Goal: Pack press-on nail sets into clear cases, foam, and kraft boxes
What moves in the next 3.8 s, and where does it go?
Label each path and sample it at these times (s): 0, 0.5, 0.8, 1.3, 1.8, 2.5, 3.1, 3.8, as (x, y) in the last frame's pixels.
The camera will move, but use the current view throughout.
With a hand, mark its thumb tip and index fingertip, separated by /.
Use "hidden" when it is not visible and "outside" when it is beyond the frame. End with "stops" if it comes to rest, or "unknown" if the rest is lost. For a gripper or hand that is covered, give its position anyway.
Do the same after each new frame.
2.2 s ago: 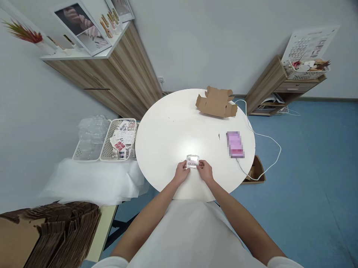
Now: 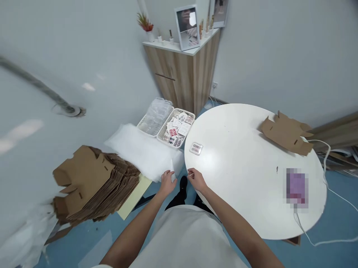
white foam sheet: hidden hidden hidden (145, 150) (151, 156) (151, 168) (157, 150) (233, 174)
left hand: (176, 179)/(174, 173) (162, 175)/(162, 166) (159, 170)/(157, 160) (155, 165)/(149, 157) (154, 166)/(154, 167) (144, 166)/(147, 162) (159, 167)/(154, 160) (220, 185)/(216, 169)
right hand: (189, 177)/(188, 171) (165, 161)/(166, 156) (161, 156)/(164, 151) (150, 153)/(153, 146) (161, 152)/(160, 149) (146, 157)/(154, 147) (171, 148)/(174, 143) (263, 208)/(266, 203)

